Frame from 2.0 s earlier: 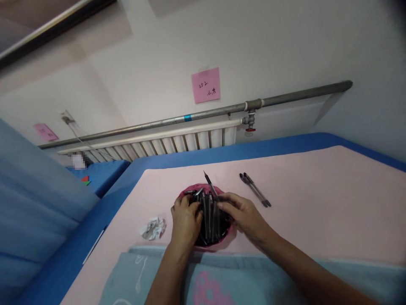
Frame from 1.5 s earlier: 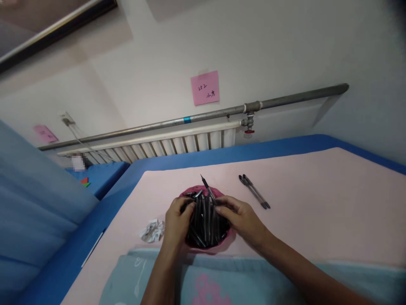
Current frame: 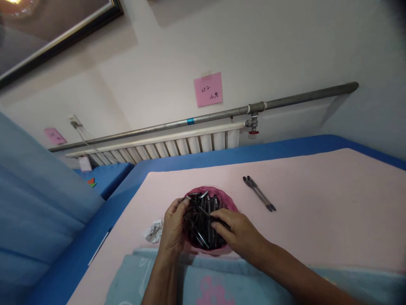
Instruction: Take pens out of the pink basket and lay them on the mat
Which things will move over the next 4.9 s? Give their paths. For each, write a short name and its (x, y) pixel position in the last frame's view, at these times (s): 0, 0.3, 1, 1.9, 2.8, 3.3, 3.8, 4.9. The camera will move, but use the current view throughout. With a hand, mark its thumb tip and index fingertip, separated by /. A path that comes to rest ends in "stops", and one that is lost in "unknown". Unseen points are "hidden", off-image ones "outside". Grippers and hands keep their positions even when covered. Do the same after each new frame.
clear pen with black grip: (204, 213) (204, 215) (204, 215) (203, 214) (211, 201) stops
left hand: (189, 199)/(190, 201) (190, 200)/(189, 201) (191, 201)/(189, 201) (191, 201)/(189, 201) (175, 198)/(178, 204) (183, 202)/(185, 199) (186, 209)/(189, 204) (187, 200)/(187, 193)
right hand: (215, 223)/(206, 220) (215, 224)/(208, 223) (214, 226)/(206, 223) (213, 226)/(206, 225) (219, 215)/(212, 212) stops

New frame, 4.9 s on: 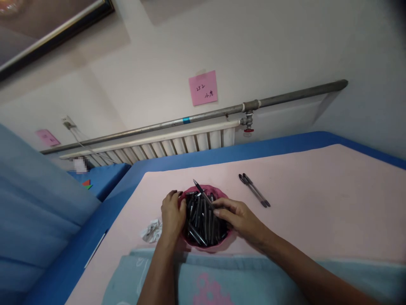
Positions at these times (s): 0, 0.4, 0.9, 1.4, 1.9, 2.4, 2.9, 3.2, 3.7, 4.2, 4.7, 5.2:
clear pen with black grip: (206, 197) (203, 198) (200, 210) (198, 206) (206, 198) (261, 186) (263, 190) stops
left hand: (182, 199)/(183, 193) (187, 197)/(186, 195) (176, 186)/(178, 189) (186, 190)/(187, 192) (200, 197)/(201, 195) (180, 197)/(181, 196) (202, 210)/(202, 211) (200, 211)/(199, 212) (175, 206)/(175, 210) (200, 211)/(201, 208) (205, 210)/(200, 206) (201, 208)/(200, 208)
right hand: (214, 212)/(208, 208) (212, 212)/(206, 209) (210, 221)/(203, 221) (209, 220)/(203, 220) (215, 212)/(210, 209) (269, 192)/(270, 200) (234, 202)/(231, 206) (216, 218)/(219, 215) (210, 214)/(219, 215) (216, 212)/(218, 214) (216, 213)/(219, 216) (216, 210)/(217, 216)

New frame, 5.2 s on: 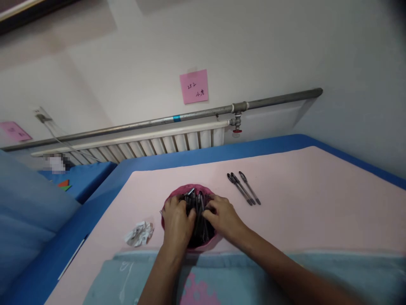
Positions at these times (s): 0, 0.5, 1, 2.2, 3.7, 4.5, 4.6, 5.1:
clear pen with black grip: hidden (212, 190) (186, 206) (196, 204) (183, 204) (178, 200) (173, 200) (176, 201)
left hand: (191, 207)/(189, 207) (188, 203)/(189, 202) (163, 197)/(158, 195) (201, 213)/(202, 211) (187, 205)/(187, 207) (182, 204)/(183, 206) (178, 201)/(179, 203) (183, 205)/(182, 202)
right hand: (205, 209)/(206, 215) (214, 193)/(211, 197) (204, 214)/(196, 213) (205, 201)/(200, 199) (216, 207)/(209, 205) (212, 196)/(211, 198) (209, 202)/(207, 202) (203, 224)/(194, 214)

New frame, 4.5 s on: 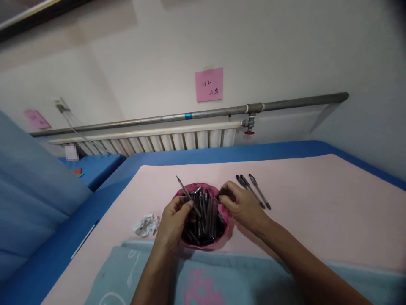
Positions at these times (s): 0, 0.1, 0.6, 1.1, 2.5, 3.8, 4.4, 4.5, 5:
clear pen with black grip: (188, 196) (183, 195) (186, 196) (191, 199) (187, 197) (209, 183) (210, 183) (209, 183) (206, 186)
left hand: (193, 200)/(193, 202) (189, 197)/(188, 199) (194, 201)/(192, 198) (200, 206)/(198, 201) (195, 202)/(193, 199) (172, 198)/(173, 194) (177, 204)/(177, 200) (177, 204)/(177, 200) (175, 193)/(173, 191)
right hand: (222, 195)/(221, 197) (220, 201)/(218, 201) (212, 222)/(203, 212) (213, 223)/(211, 218) (207, 215)/(200, 207) (220, 197)/(213, 191) (219, 198)/(215, 191) (219, 198)/(215, 191) (217, 202)/(211, 194)

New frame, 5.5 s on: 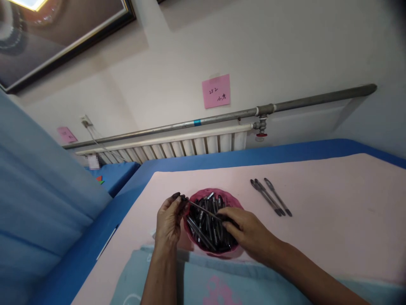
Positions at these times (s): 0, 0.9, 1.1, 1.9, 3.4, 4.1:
clear pen with black grip: (206, 211) (211, 215) (211, 214) (224, 190) (223, 193) (219, 202)
left hand: (181, 197)/(178, 195) (198, 201)/(194, 196) (201, 202)/(197, 196) (186, 202)/(187, 200) (206, 212)/(208, 211) (192, 203)/(190, 199)
right hand: (227, 221)/(215, 217) (228, 227)/(217, 224) (227, 227)/(216, 224) (236, 205)/(231, 199) stops

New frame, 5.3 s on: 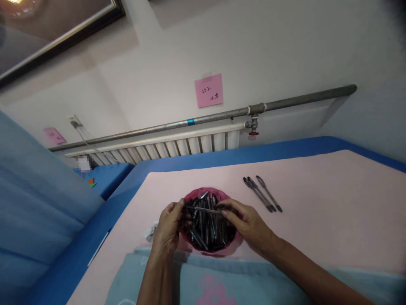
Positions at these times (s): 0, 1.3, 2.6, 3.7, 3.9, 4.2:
clear pen with black grip: (206, 210) (210, 208) (231, 185) (219, 200) (217, 203) (213, 212)
left hand: (185, 199)/(183, 206) (189, 203)/(185, 210) (229, 226)/(235, 227) (196, 201)/(198, 192) (198, 205)/(200, 197) (204, 213)/(204, 203)
right hand: (223, 210)/(217, 208) (226, 205)/(221, 204) (236, 192)/(233, 192) (233, 203)/(225, 201) (233, 205)/(225, 203) (228, 214)/(219, 212)

